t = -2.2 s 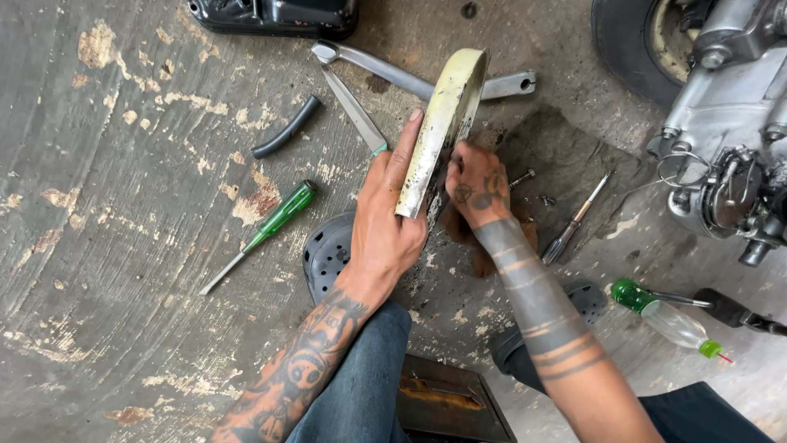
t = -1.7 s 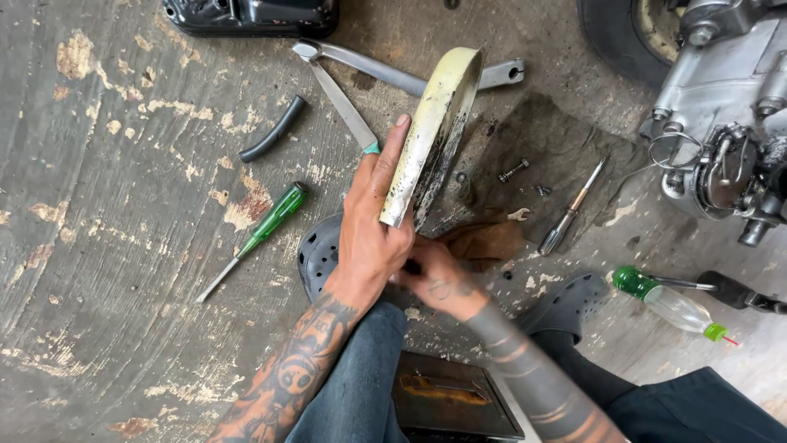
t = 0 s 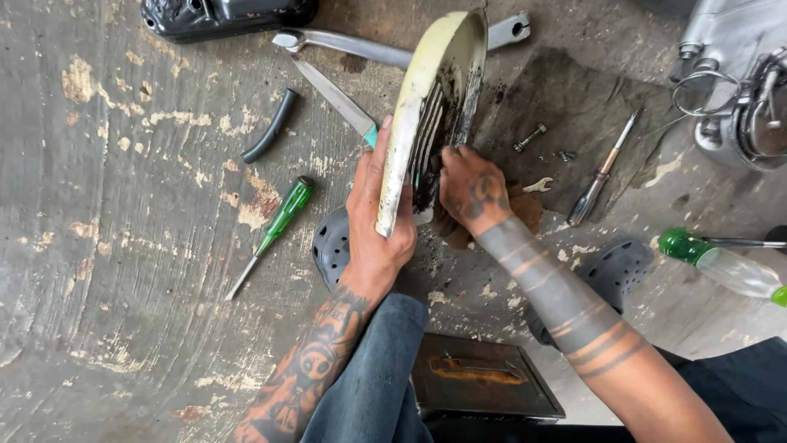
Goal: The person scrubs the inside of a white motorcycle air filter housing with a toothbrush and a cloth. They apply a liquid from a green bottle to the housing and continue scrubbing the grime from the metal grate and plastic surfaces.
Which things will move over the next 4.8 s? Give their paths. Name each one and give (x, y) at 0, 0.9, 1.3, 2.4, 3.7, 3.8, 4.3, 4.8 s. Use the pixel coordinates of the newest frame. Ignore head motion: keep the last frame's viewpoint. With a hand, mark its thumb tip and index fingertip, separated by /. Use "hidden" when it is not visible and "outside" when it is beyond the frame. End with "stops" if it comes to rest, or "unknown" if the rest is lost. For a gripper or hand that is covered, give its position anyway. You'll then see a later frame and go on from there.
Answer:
white round housing with grate: (433, 117) (438, 119) (432, 113) (434, 110) (427, 106) (441, 109) (426, 108) (418, 108)
brown cloth: (507, 212) (495, 221) (481, 213) (488, 213) (496, 210) stops
left hand: (407, 182)/(388, 116) (407, 184)/(396, 126) (403, 185)/(390, 124) (393, 162)/(393, 126) (389, 171)/(402, 169) (397, 168)/(408, 158) (384, 165)/(402, 169) (375, 164)/(394, 176)
right hand: (442, 176)/(441, 166) (411, 213)/(411, 204) (438, 161)/(439, 151) (400, 211)/(401, 204) (418, 181)/(423, 181) (417, 174)/(425, 173) (421, 172)/(424, 173) (416, 155)/(421, 153)

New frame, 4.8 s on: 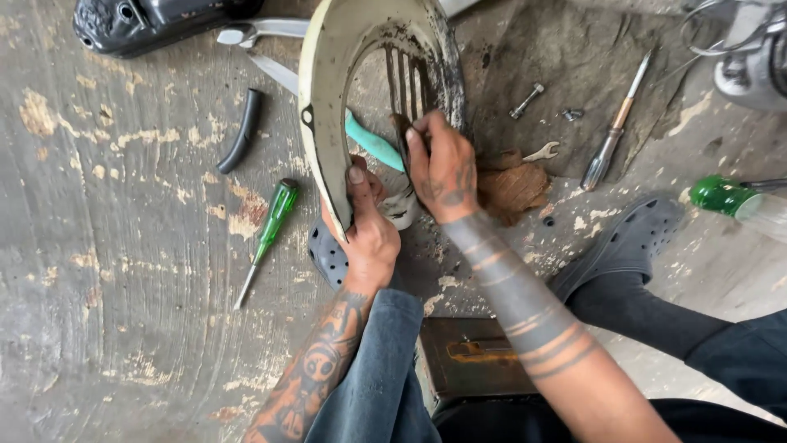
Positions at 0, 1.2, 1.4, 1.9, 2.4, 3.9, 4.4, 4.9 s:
white round housing with grate: (381, 98) (383, 114) (389, 112) (392, 115) (382, 106) (396, 103) (380, 109) (374, 109)
brown cloth: (509, 188) (511, 189) (514, 188) (515, 193) (516, 184) (519, 184) (517, 188) (452, 192)
right hand: (409, 138)/(416, 134) (417, 176)/(423, 170) (424, 193)/(424, 180) (412, 141)/(417, 125) (412, 149)/(418, 140) (419, 162)/(428, 148) (412, 113)/(423, 110) (403, 61)/(416, 45)

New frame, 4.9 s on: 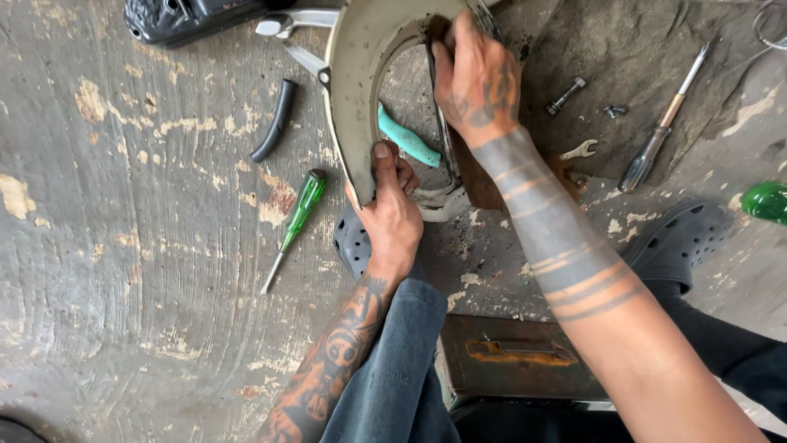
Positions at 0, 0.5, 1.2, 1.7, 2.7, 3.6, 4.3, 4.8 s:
white round housing with grate: (411, 91) (412, 94) (415, 106) (429, 114) (430, 118) (452, 111) (489, 131) (481, 117)
brown cloth: (482, 182) (486, 188) (487, 192) (555, 192) (537, 238) (606, 187) (555, 182) (587, 164)
left hand: (381, 151)/(396, 156) (375, 149)/(392, 156) (368, 146)/(393, 167) (368, 146)/(392, 169) (371, 145)/(391, 166) (411, 155)/(420, 129) (452, 190)/(460, 133) (440, 178)/(443, 128)
right hand: (442, 43)/(457, 26) (443, 88)/(454, 66) (444, 68)/(446, 56) (475, 185)/(466, 172) (538, 267)/(544, 217) (507, 127)/(511, 98) (461, 216)/(459, 191) (495, 186)/(500, 169)

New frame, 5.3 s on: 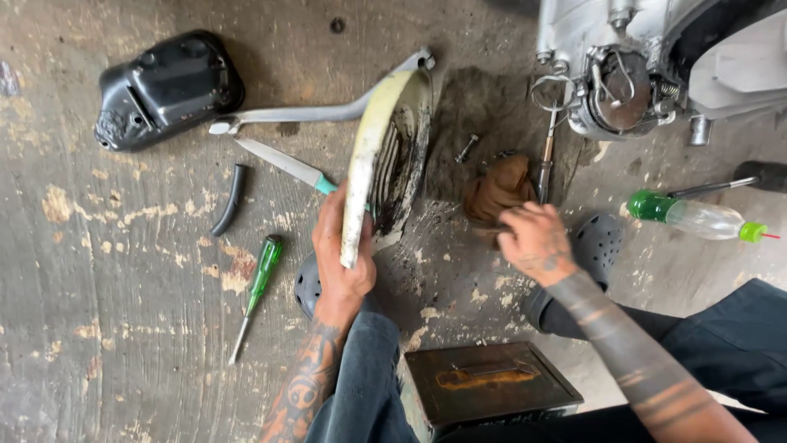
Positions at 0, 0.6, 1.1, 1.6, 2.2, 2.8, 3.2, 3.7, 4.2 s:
white round housing with grate: (389, 162) (327, 163) (340, 158) (328, 180) (338, 174) (368, 168) (375, 165) (364, 162) (365, 166)
brown cloth: (499, 192) (509, 243) stops
green-handled screwdriver: (256, 297) (256, 297) (256, 297) (296, 327) (494, 283) (445, 296) (434, 271) (440, 283) (428, 263)
left hand: (361, 218)/(357, 176) (291, 221)/(301, 211) (342, 207)/(318, 167) (302, 201)/(321, 208) (327, 231)/(328, 210) (366, 245)/(347, 211) (370, 248)/(349, 213) (366, 235)/(344, 213) (366, 237)/(342, 214)
right hand: (504, 237)/(500, 229) (540, 178)/(565, 153) (375, 302)/(370, 289) (351, 297)/(362, 286) (558, 325)/(569, 316) (484, 352)/(471, 302) (462, 325)/(453, 282) (463, 333)/(453, 287) (453, 316)/(448, 279)

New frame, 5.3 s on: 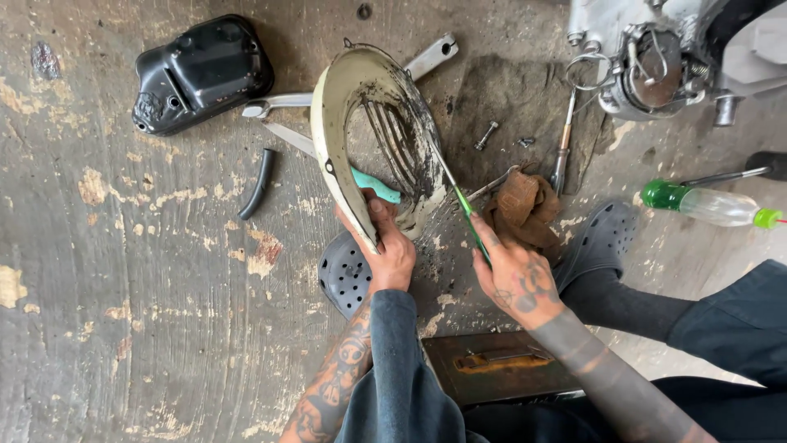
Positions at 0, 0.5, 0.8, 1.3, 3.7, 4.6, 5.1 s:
white round housing with grate: (379, 145) (383, 152) (428, 180) (581, 264) hidden hidden (530, 335)
brown cloth: (524, 212) (524, 212) (524, 212) (524, 212) (515, 183) (540, 232) (540, 232)
green-handled screwdriver: (460, 197) (578, 139) (613, 143) (521, 80) stops
green plastic squirt bottle: (710, 204) (710, 204) (710, 204) (710, 204) (710, 204) (621, 115) (583, 175)
left hand: (371, 200)/(358, 174) (343, 211)/(368, 210) (366, 270)/(402, 257) (541, 426)/(575, 363) unknown
right hand: (478, 250)/(472, 210) (608, 192)/(611, 161) (641, 190)/(657, 165) (667, 295)/(635, 226) (501, 180)/(502, 161) (608, 106)/(645, 131) (559, 174)/(585, 128)

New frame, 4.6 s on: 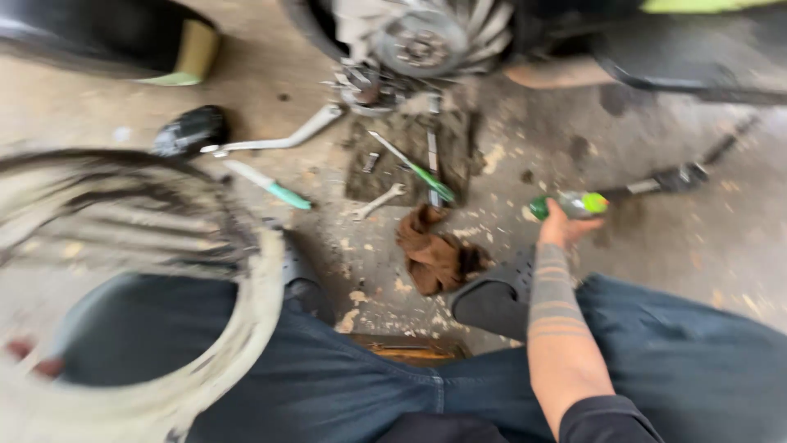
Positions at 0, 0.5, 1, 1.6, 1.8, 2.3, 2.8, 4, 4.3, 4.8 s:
white round housing with grate: hidden (211, 225) (245, 207) (240, 219) (247, 223) (254, 225) (245, 214) (247, 216) (236, 214) (259, 227)
brown cloth: (435, 251) (435, 251) (435, 251) (435, 251) (435, 251) (435, 251) (435, 251) (437, 261) (417, 239) (338, 214)
green plastic squirt bottle: (568, 207) (442, 242) (330, 278) (320, 266) (318, 257) (319, 251) (367, 250) (536, 219) stops
right hand: (551, 200)/(601, 220) (451, 234)/(470, 200) (344, 271)/(359, 234) (342, 253)/(354, 230) (342, 246)/(354, 223) (339, 243)/(348, 213) (383, 251)/(374, 214) (423, 233)/(450, 228) (425, 216)/(423, 211) (340, 203)/(338, 192)

